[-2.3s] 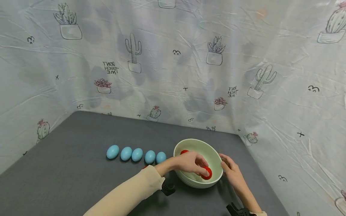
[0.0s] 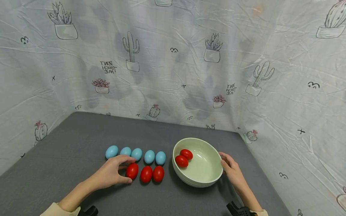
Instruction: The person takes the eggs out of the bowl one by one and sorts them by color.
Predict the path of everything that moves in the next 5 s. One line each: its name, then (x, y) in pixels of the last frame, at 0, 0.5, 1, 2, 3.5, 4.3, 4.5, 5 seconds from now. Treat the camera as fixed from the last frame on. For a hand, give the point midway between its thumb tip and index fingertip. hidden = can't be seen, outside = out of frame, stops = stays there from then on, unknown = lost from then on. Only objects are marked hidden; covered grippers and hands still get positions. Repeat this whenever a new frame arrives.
red egg: (187, 154) (187, 154) (187, 154) (187, 155) (209, 168) (210, 174) (210, 175) (208, 177)
left hand: (132, 172) (134, 165) (166, 146) (191, 152) (206, 171) (208, 175) (208, 175) (208, 178)

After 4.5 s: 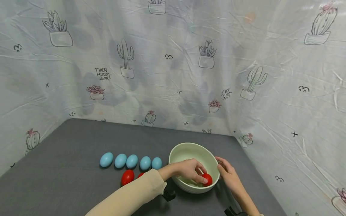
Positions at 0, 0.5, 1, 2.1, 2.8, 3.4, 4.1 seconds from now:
red egg: (207, 180) (205, 182) (205, 176) (122, 170) (115, 176) (116, 176) hidden
left hand: (205, 180) (205, 183) (206, 176) (122, 169) (115, 176) (115, 175) (141, 152)

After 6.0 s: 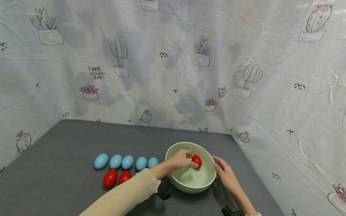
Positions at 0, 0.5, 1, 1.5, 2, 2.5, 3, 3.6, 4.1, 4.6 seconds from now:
red egg: (196, 161) (204, 177) (205, 176) (206, 174) (184, 159) (120, 152) (92, 161) (93, 172) (94, 177) (94, 177)
left hand: (194, 161) (203, 180) (206, 180) (206, 177) (182, 160) (117, 152) (88, 162) (88, 173) (90, 177) (90, 177)

